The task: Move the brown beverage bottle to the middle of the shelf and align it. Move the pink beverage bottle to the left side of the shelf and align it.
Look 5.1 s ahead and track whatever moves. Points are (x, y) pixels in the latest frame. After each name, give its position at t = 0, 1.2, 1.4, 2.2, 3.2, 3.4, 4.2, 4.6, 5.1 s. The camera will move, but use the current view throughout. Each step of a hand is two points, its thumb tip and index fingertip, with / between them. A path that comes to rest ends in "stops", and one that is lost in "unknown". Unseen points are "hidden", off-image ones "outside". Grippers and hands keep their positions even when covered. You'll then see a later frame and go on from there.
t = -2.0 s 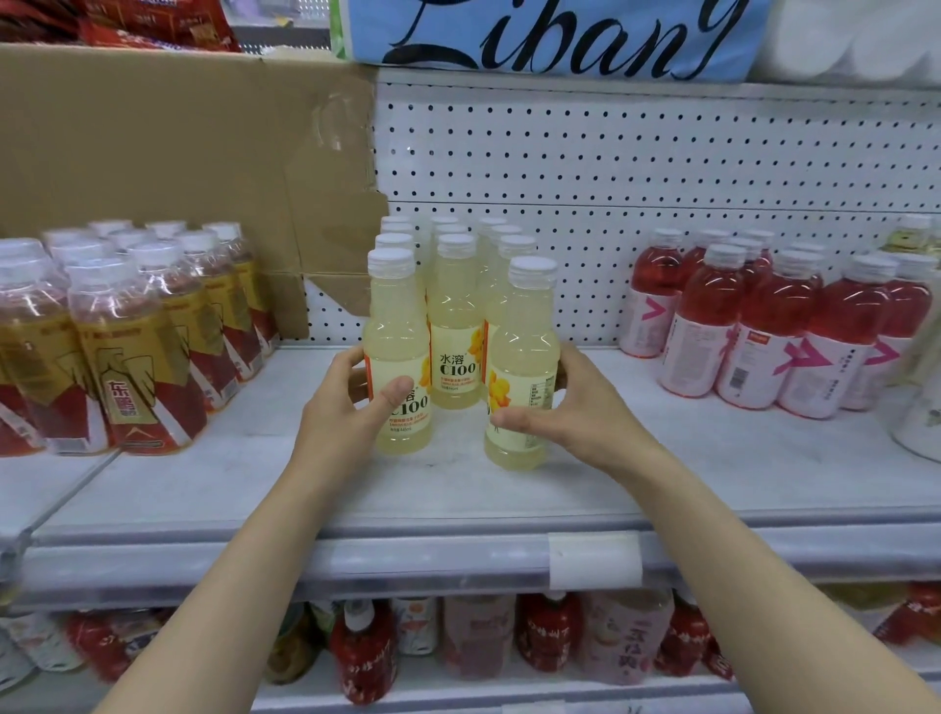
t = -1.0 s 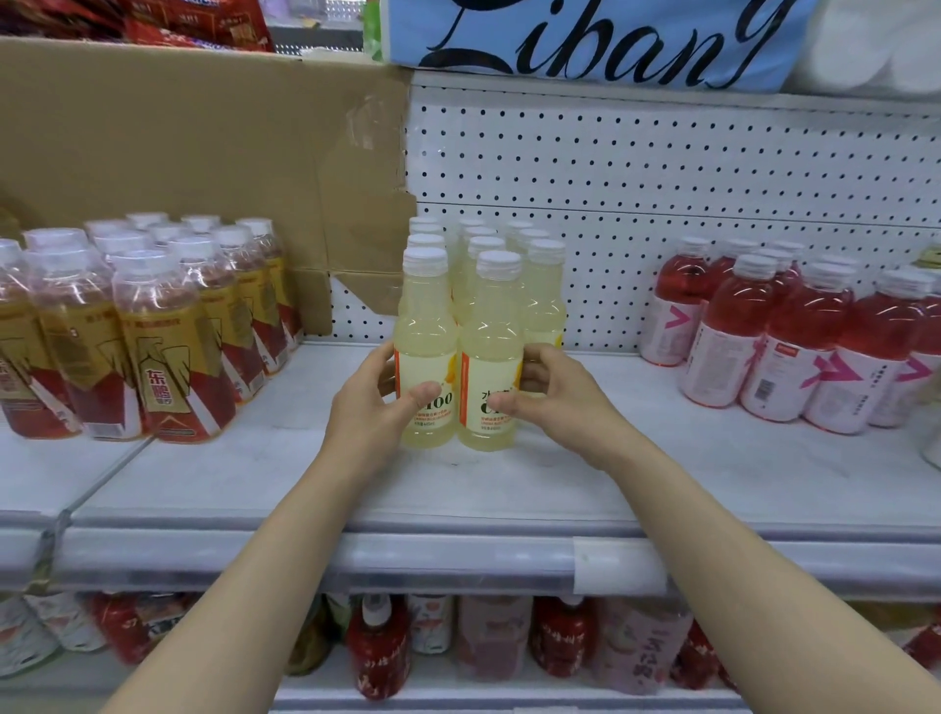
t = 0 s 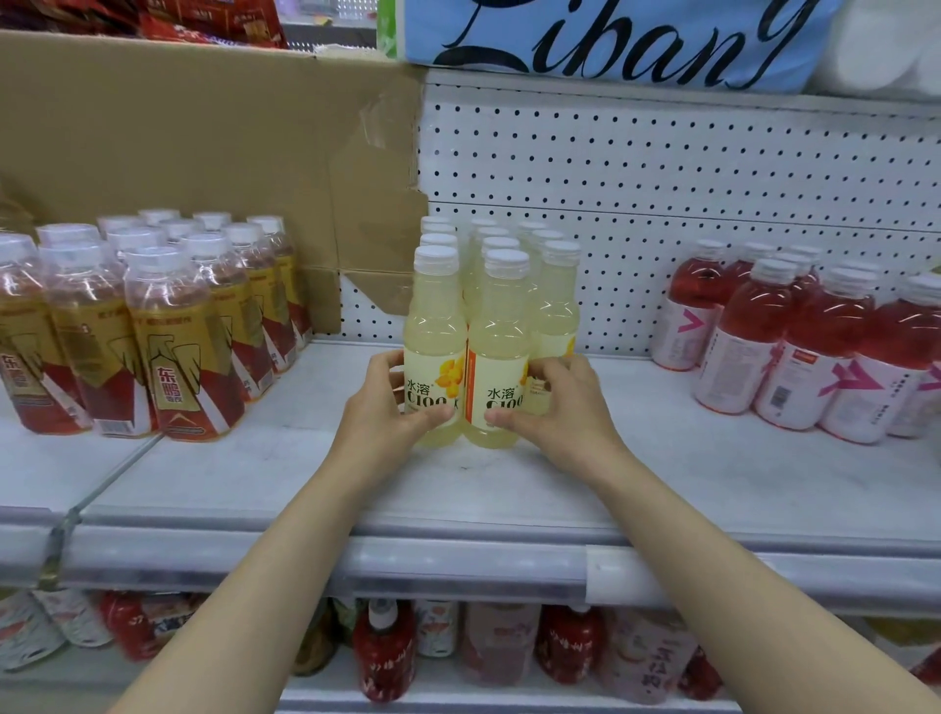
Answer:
pale yellow C100 bottle: (498, 350) (484, 349) (485, 349) (508, 352) (507, 353) (507, 352) (518, 341) stops
pink drink bottle: (745, 337) (745, 337) (745, 337) (745, 337) (745, 337) (745, 337) (745, 337) (751, 338) (722, 325)
left hand: (451, 405)/(415, 355) (439, 402)/(405, 355) (439, 404)/(404, 357) (458, 407)/(429, 357) (457, 411)/(433, 361) (457, 410)/(435, 370) (725, 338)/(664, 276) (789, 334)/(728, 302) (745, 324)/(699, 303)
right hand: (488, 414)/(517, 370) (478, 400)/(504, 363) (480, 399)/(503, 363) (505, 400)/(521, 364) (503, 401)/(521, 377) (504, 402)/(521, 378) (758, 347)/(763, 333) (869, 365)/outside (874, 375)/(940, 328)

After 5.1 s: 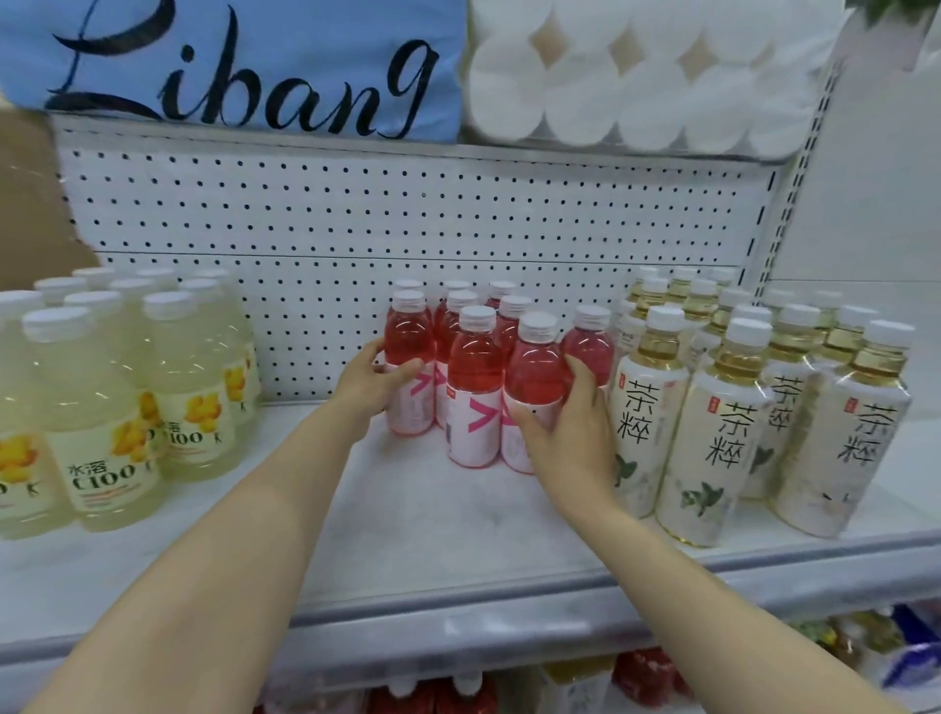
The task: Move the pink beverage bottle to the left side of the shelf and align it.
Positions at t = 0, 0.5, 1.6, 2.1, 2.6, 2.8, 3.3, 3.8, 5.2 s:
pink drink bottle: (475, 387) (475, 387) (349, 397) (362, 391) stops
pink drink bottle: (535, 392) (522, 405) (504, 389) (501, 396) (514, 410) (514, 411) (516, 411) (518, 413) (570, 433)
pink drink bottle: (456, 319) (456, 319) (456, 319) (456, 319) (456, 319) (456, 319) (465, 358) (462, 357) (463, 367)
pink drink bottle: (512, 321) (512, 321) (512, 321) (512, 321) (512, 321) (512, 321) (512, 321) (512, 321) (514, 364)
left hand: (425, 362)/(399, 342) (418, 347)/(379, 337) (367, 325)/(314, 281) (433, 302)/(417, 299) (418, 307)/(420, 294) (425, 306)/(428, 292) (469, 311)/(475, 292) (482, 318)/(469, 298) (530, 318)/(524, 293)
right hand: (515, 406)/(568, 355) (507, 414)/(535, 375) (496, 418)/(507, 393) (497, 430)/(515, 401) (500, 447)/(524, 415) (500, 448)/(526, 413) (502, 446)/(526, 413) (506, 451)/(527, 414) (558, 484)/(579, 434)

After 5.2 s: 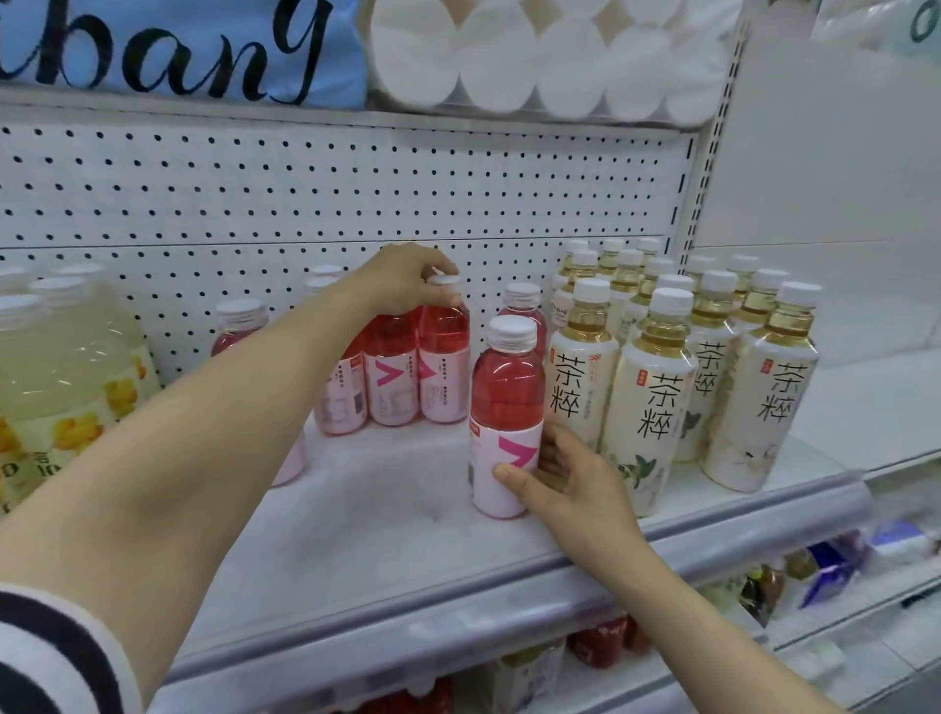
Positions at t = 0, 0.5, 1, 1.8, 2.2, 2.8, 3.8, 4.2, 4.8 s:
pink drink bottle: (247, 346) (247, 346) (247, 346) (247, 346) (314, 392) (338, 383) (279, 366) stops
pink drink bottle: (506, 418) (517, 425) (517, 425) (495, 423) (482, 423) (482, 423) (452, 416) (352, 423) (305, 424)
pink drink bottle: (522, 314) (522, 314) (522, 314) (522, 314) (522, 314) (522, 314) (522, 314) (522, 314) (444, 381)
pink drink bottle: (444, 350) (442, 349) (439, 349) (431, 314) stops
left hand: (460, 300)/(453, 273) (463, 300)/(446, 275) (468, 295)/(434, 274) (283, 339)/(180, 285) (341, 391)/(289, 334) (378, 371)/(306, 331) (381, 353)/(317, 306) (366, 416)/(327, 358) (322, 412)/(286, 354)
right hand: (496, 473)/(515, 418) (509, 480)/(528, 419) (507, 478)/(528, 418) (486, 472)/(497, 433) (474, 469)/(487, 422) (476, 469)/(494, 416) (450, 465)/(461, 418) (448, 363)/(488, 300) (439, 361)/(474, 297)

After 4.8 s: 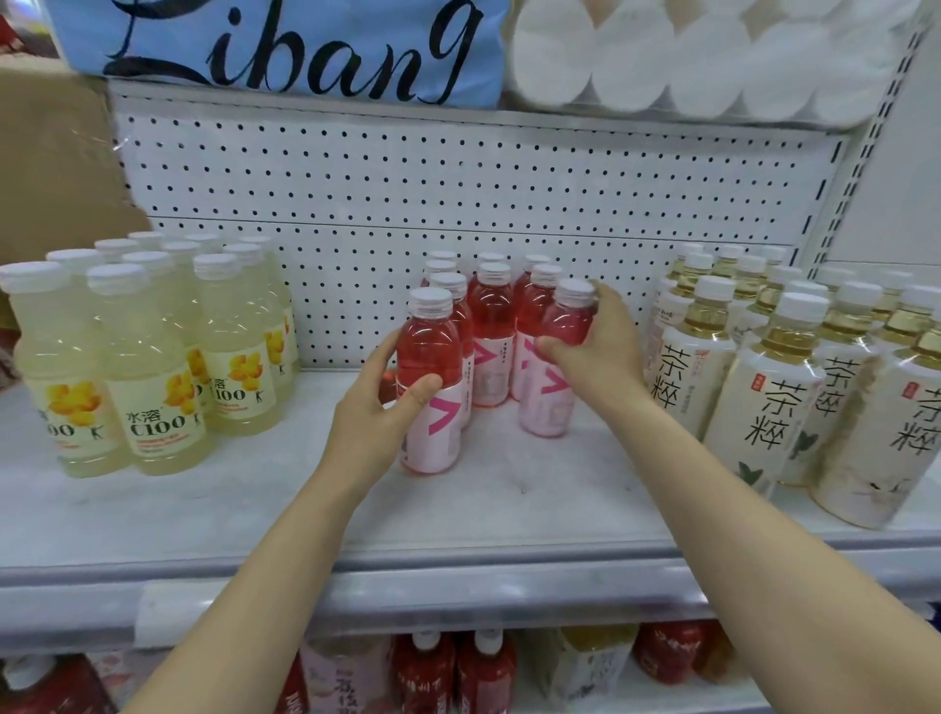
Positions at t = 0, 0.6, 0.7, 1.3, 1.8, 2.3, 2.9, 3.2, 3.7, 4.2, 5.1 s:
pink drink bottle: (456, 317) (456, 317) (456, 317) (456, 317) (450, 355) stops
pink drink bottle: (429, 381) (429, 381) (429, 382) (504, 391) (562, 360) (572, 344) (572, 344) (572, 344) hidden hidden hidden
pink drink bottle: (556, 359) (500, 356) (499, 356) (516, 346) (516, 346) (516, 346) (516, 346) (516, 346) hidden hidden hidden
white-label brown tea bottle: (692, 368) (692, 368) (692, 368) (692, 368) (692, 368) (692, 368) (674, 382) (551, 381) stops
white-label brown tea bottle: (766, 400) (766, 400) (766, 400) (766, 400) (766, 400) (766, 400) (750, 409) (625, 394) (615, 391) stops
white-label brown tea bottle: hidden hidden hidden hidden hidden (802, 304) (802, 304) (802, 304) (802, 304) (665, 365) (640, 356)
white-label brown tea bottle: hidden hidden hidden hidden hidden (824, 384) (824, 384) (824, 384) (824, 384) (824, 384) (692, 371)
white-label brown tea bottle: (892, 420) (892, 420) (892, 420) (892, 420) (892, 420) (892, 420) (892, 420) (892, 420) (892, 420) (922, 413) (902, 409)
left hand: (441, 375)/(413, 323) (442, 387)/(410, 341) (438, 389)/(409, 358) (493, 435)/(485, 374) (455, 349)/(416, 320) (461, 330)/(402, 295) (684, 391)/(649, 347) (562, 387)/(527, 344) (898, 350)/(794, 278) (715, 362)/(660, 299) (729, 364)/(677, 297)
right hand: (541, 347)/(581, 290) (493, 379)/(528, 299) (494, 380)/(527, 298) (498, 419)/(518, 363) (550, 376)/(576, 347) (562, 366)/(582, 339) (707, 439)/(758, 417) (607, 439)/(633, 394) (926, 366)/outside (895, 455)/(930, 410) (883, 456)/(901, 412)

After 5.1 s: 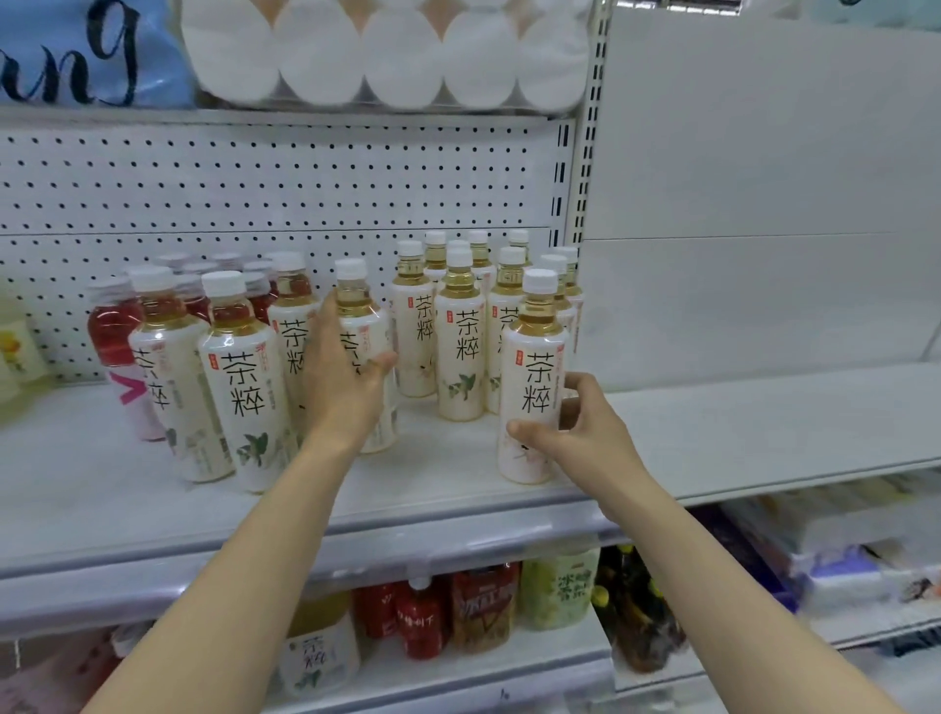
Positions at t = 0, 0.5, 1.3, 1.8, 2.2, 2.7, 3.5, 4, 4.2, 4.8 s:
white-label brown tea bottle: (531, 377) (461, 373) (399, 371) stops
white-label brown tea bottle: (460, 334) (460, 334) (460, 334) (462, 317) (435, 314) (515, 296) stops
white-label brown tea bottle: (506, 324) (506, 324) (506, 324) (506, 324) (506, 324) (519, 326) (469, 331) stops
white-label brown tea bottle: (559, 302) (559, 302) (548, 349) (592, 355) (586, 349) (582, 345) (573, 341) (547, 347) (530, 347) (515, 352)
white-label brown tea bottle: (570, 287) (570, 287) (570, 287) (570, 287) (570, 287) (570, 287) (570, 287) (570, 287) (574, 309) (553, 300)
left hand: (395, 346)/(332, 285) (380, 339)/(324, 283) (536, 330)/(483, 259) (481, 301)/(419, 275) (428, 300)/(375, 275) (537, 296)/(484, 273) (493, 297)/(437, 263) (568, 294)/(547, 270) (554, 299)/(524, 268) (535, 326)/(485, 291)
right hand: (512, 422)/(546, 379) (439, 421)/(476, 374) (522, 370)/(558, 353) (576, 385)/(602, 353) (576, 379)/(592, 342) (571, 377)/(589, 338) (567, 373)/(576, 338) (578, 326)/(574, 312) (527, 358)/(538, 315) (523, 338)/(532, 313)

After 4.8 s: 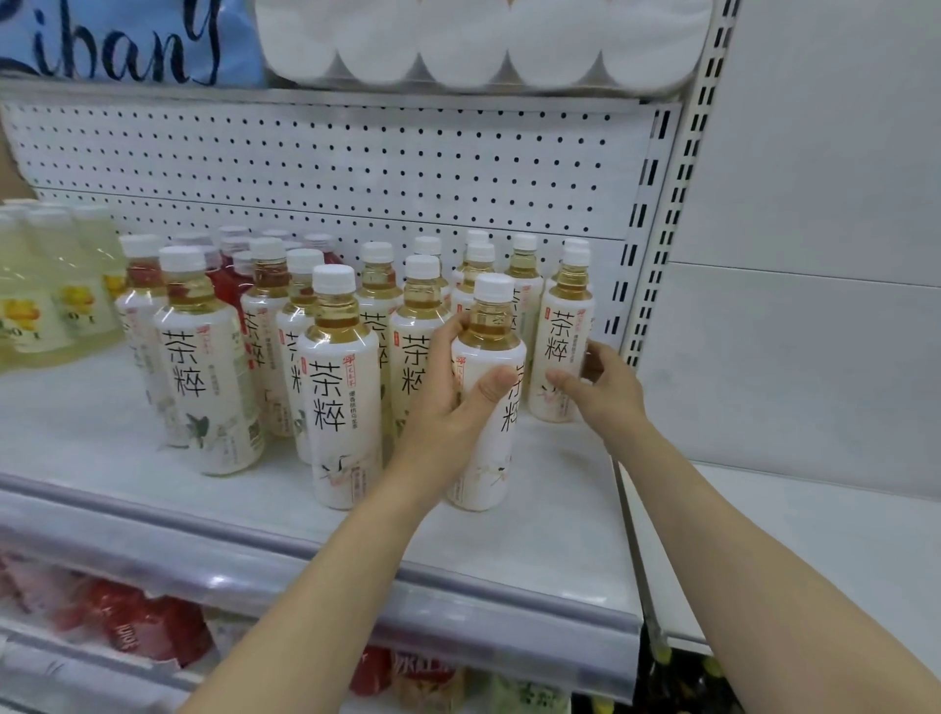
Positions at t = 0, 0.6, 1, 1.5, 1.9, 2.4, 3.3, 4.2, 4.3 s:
white-label brown tea bottle: (419, 350) (419, 350) (419, 350) (435, 347) (533, 358) (550, 355) stops
white-label brown tea bottle: (485, 393) (487, 393) (573, 383) (602, 384) (620, 393) (628, 390) (618, 388) (610, 386) (609, 386)
white-label brown tea bottle: (560, 336) (592, 325) stops
white-label brown tea bottle: (473, 287) (473, 287) (473, 287) (473, 287) (473, 287) (482, 324) (513, 330) stops
white-label brown tea bottle: (429, 252) (429, 252) (429, 252) (429, 252) (429, 252) (429, 252) (429, 252) (450, 324) (463, 325)
left hand: (510, 367)/(475, 309) (479, 361)/(461, 303) (467, 359)/(401, 294) (458, 353)/(401, 284) (561, 360)/(516, 305) (501, 326)/(449, 284) (518, 339)/(485, 323) (461, 276)/(433, 266) (470, 278)/(448, 271)
right hand: (551, 372)/(576, 343) (487, 417)/(499, 358) (546, 419)/(597, 363) (580, 422)/(611, 377) (594, 426)/(629, 388) (600, 421)/(637, 385) (593, 421)/(630, 383) (581, 421)/(622, 383) (581, 421)/(622, 383)

